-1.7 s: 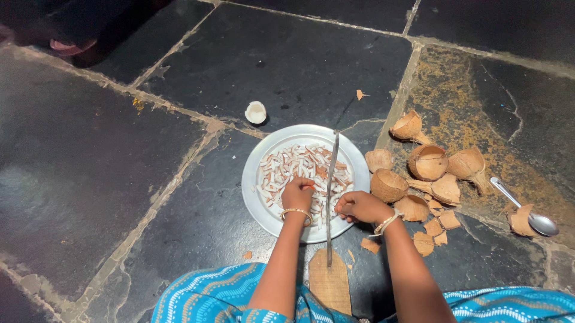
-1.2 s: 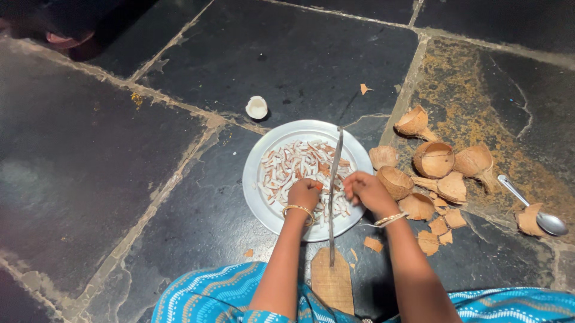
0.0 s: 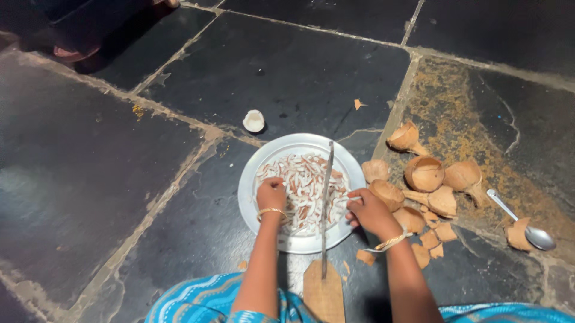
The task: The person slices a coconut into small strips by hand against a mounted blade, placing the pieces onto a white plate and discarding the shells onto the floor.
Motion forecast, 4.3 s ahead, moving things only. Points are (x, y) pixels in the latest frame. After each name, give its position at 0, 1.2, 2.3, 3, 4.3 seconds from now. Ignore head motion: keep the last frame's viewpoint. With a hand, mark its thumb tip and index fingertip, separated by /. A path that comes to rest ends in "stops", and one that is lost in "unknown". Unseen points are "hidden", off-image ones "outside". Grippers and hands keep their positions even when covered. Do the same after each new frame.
coconut flesh piece with brown skin: (254, 121) (244, 118) (334, 178) (315, 160) (298, 176)
left hand: (281, 185)/(281, 181) (249, 134)/(237, 132) (324, 178)/(321, 168) (306, 169)/(315, 166) (292, 174)/(304, 184)
right hand: (351, 207)/(350, 205) (331, 209)/(335, 196) (335, 194)/(333, 174) (331, 174)/(327, 163) (348, 173)/(346, 170)

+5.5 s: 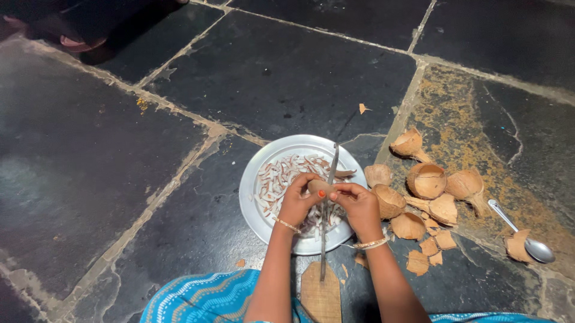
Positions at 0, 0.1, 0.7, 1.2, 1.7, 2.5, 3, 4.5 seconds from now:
left hand: (325, 194)/(320, 180) (324, 191)/(320, 179) (322, 181)/(323, 168) (324, 182)/(329, 165) (315, 192)/(314, 180) (324, 187)/(324, 176) (321, 190)/(320, 179) (327, 185)/(322, 174)

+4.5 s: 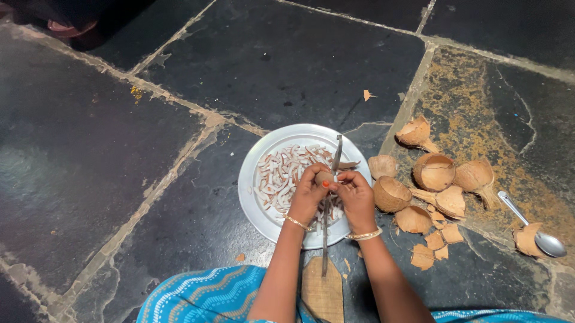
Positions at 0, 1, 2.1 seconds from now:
right hand: (333, 185)/(338, 178) (326, 192)/(333, 193) (341, 190)/(344, 183)

